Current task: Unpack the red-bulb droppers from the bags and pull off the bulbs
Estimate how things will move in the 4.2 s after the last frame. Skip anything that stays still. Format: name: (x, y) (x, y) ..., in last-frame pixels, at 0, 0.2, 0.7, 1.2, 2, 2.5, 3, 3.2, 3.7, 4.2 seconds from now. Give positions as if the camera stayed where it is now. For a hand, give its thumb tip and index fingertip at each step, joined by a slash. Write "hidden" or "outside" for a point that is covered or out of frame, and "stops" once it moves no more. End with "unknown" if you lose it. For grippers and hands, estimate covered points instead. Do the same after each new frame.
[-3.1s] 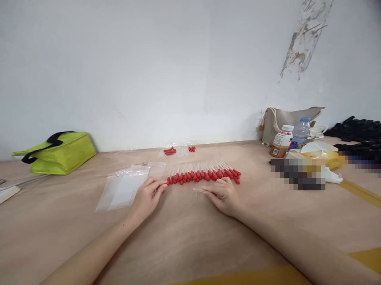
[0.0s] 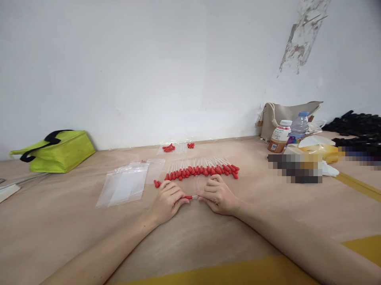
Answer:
red dropper bulb: (187, 198) (187, 199) (148, 174) (152, 183) hidden hidden hidden hidden hidden hidden
clear glass dropper tube: (199, 198) (199, 199) (205, 179) (200, 187) hidden hidden hidden hidden hidden hidden
red dropper bulb: hidden hidden hidden hidden hidden (193, 166) (182, 190) (185, 192) (186, 200) (186, 201)
clear glass dropper tube: hidden hidden hidden hidden hidden hidden (197, 186) (198, 192) (197, 199) (197, 200)
left hand: (189, 199)/(186, 200) (188, 200)/(185, 203) (151, 176)/(153, 172) (155, 180)/(149, 180) (196, 172)/(195, 168) (196, 165)/(194, 168) (176, 193)/(177, 194) (180, 195)/(182, 194) (185, 201)/(187, 203) (184, 201)/(187, 205)
right hand: (200, 198)/(198, 197) (201, 199)/(201, 199) (209, 182)/(205, 181) (202, 187)/(201, 187) (211, 190)/(206, 187) (209, 193)/(202, 193) (202, 191)/(201, 174) (201, 193)/(197, 189) (201, 197)/(202, 199) (202, 199)/(203, 201)

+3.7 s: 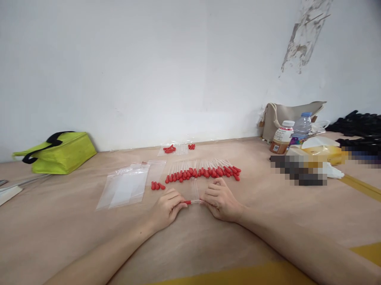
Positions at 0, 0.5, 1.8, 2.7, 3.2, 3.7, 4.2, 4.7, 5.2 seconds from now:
red dropper bulb: (186, 203) (187, 203) (148, 183) hidden hidden hidden hidden hidden hidden
clear glass dropper tube: (198, 202) (198, 202) (199, 188) hidden hidden hidden hidden hidden hidden
red dropper bulb: hidden hidden hidden (173, 174) (188, 193) (189, 197) (190, 204) (156, 173) (149, 179)
clear glass dropper tube: hidden hidden hidden (177, 168) (199, 190) (199, 197) (200, 203) (203, 181) (200, 189)
left hand: (185, 203)/(187, 206) (185, 204)/(188, 208) (148, 180)/(145, 178) (176, 171)/(174, 175) (182, 196)/(184, 195) (189, 201)/(190, 196) (185, 203)/(188, 207) (155, 176)/(158, 172) (157, 180)/(153, 178)
right hand: (202, 199)/(203, 202) (203, 202)/(204, 203) (196, 199)/(200, 190) (208, 184)/(206, 178) (201, 196)/(196, 184) (200, 197)/(197, 197) (202, 201)/(201, 203) (210, 184)/(205, 184) (202, 189)/(201, 187)

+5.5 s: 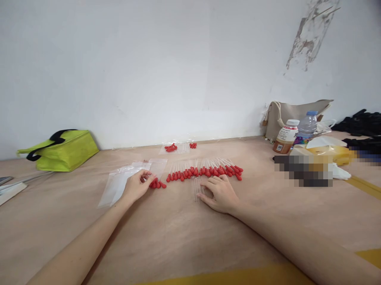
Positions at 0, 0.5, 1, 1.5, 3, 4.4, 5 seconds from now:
red dropper bulb: hidden hidden (183, 172) (178, 189) (157, 175) hidden hidden
clear glass dropper tube: hidden hidden hidden (195, 186) (204, 182) (205, 188) hidden
left hand: (155, 175)/(152, 176) (178, 177)/(175, 175) (189, 175)/(183, 175) (173, 192)/(176, 189) (156, 179)/(160, 176) (194, 176)/(186, 175) (175, 178)/(174, 178)
right hand: (199, 195)/(202, 188) (206, 187)/(208, 187) (213, 181)/(213, 184) (208, 190)/(207, 172) (213, 185)/(207, 183) (209, 185)/(210, 184) (211, 183)/(209, 177)

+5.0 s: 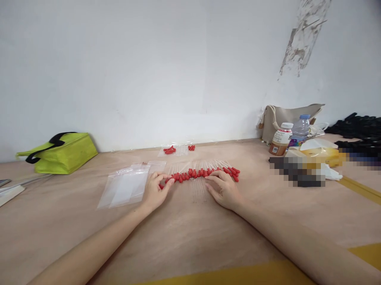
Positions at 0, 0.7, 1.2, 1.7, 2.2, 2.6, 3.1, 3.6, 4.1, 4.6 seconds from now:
red dropper bulb: (168, 180) (184, 197) (185, 204) (181, 201) (175, 190) (178, 191) (185, 191) (207, 190) (221, 183) (223, 184)
clear glass dropper tube: hidden (198, 197) (196, 203) (198, 200) (207, 183) (204, 189) (203, 191) hidden hidden hidden
red dropper bulb: hidden hidden hidden hidden hidden hidden hidden hidden (201, 174) (191, 184)
left hand: (173, 179)/(172, 180) (187, 204)/(189, 194) (185, 204)/(184, 207) (180, 201)/(181, 205) (171, 192)/(179, 185) (176, 194)/(179, 187) (181, 195)/(186, 191) (199, 191)/(200, 186) (209, 178)/(203, 177) (187, 186)/(188, 185)
right hand: (209, 185)/(206, 179) (201, 197)/(198, 196) (203, 201)/(201, 202) (206, 197)/(205, 198) (212, 184)/(211, 187) (206, 186)/(206, 187) (199, 192)/(203, 187) (210, 190)/(209, 189) (222, 183)/(223, 182) (214, 180)/(212, 171)

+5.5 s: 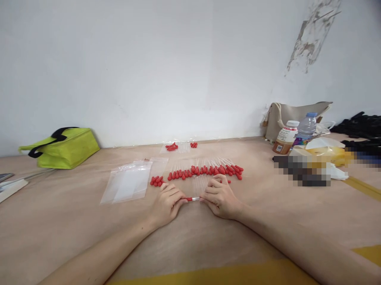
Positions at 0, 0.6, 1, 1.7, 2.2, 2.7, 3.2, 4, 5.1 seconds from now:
red dropper bulb: (188, 199) (150, 168) (149, 173) (149, 176) hidden hidden hidden hidden hidden
clear glass dropper tube: (199, 199) (213, 177) (209, 186) (208, 188) hidden hidden hidden hidden hidden
red dropper bulb: hidden hidden hidden hidden hidden (199, 168) (188, 194) (190, 202) (153, 168)
clear glass dropper tube: hidden hidden hidden hidden hidden hidden (203, 194) (201, 201) (214, 178)
left hand: (186, 199)/(187, 201) (150, 170)/(152, 165) (152, 174)/(148, 174) (153, 171)/(151, 173) (199, 174)/(197, 169) (200, 169)/(201, 167) (182, 195)/(186, 191) (189, 203)/(189, 206) (154, 169)/(152, 165)
right hand: (202, 198)/(201, 199) (218, 178)/(215, 178) (213, 183)/(212, 185) (209, 187)/(208, 184) (216, 181)/(212, 179) (216, 180)/(212, 179) (207, 193)/(203, 180) (205, 200)/(203, 201) (219, 180)/(220, 184)

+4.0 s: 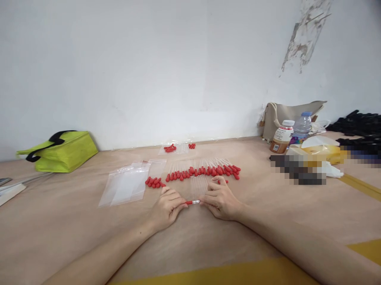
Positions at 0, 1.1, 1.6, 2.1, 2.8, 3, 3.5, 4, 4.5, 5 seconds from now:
red dropper bulb: (188, 203) (151, 170) (148, 177) hidden hidden hidden hidden hidden hidden hidden
clear glass dropper tube: (199, 202) (212, 179) (209, 186) (209, 187) hidden hidden hidden hidden hidden hidden
red dropper bulb: hidden hidden hidden hidden (205, 168) (188, 181) (185, 196) (188, 204) (146, 169) (145, 177)
clear glass dropper tube: hidden hidden hidden hidden hidden (203, 176) (199, 196) (197, 202) (216, 175) (213, 185)
left hand: (187, 204)/(187, 207) (152, 171)/(150, 167) (153, 173)/(148, 176) (180, 174)/(177, 176) (209, 170)/(209, 169) (188, 184)/(189, 179) (187, 203)/(190, 195) (182, 202)/(183, 207) (146, 172)/(148, 167) (149, 173)/(149, 176)
right hand: (202, 201)/(201, 202) (217, 180)/(217, 184) (210, 186)/(213, 186) (210, 184)/(212, 182) (231, 166)/(232, 175) (220, 174)/(217, 170) (200, 196)/(198, 195) (205, 199)/(205, 202) (221, 177)/(217, 176) (217, 179)/(215, 181)

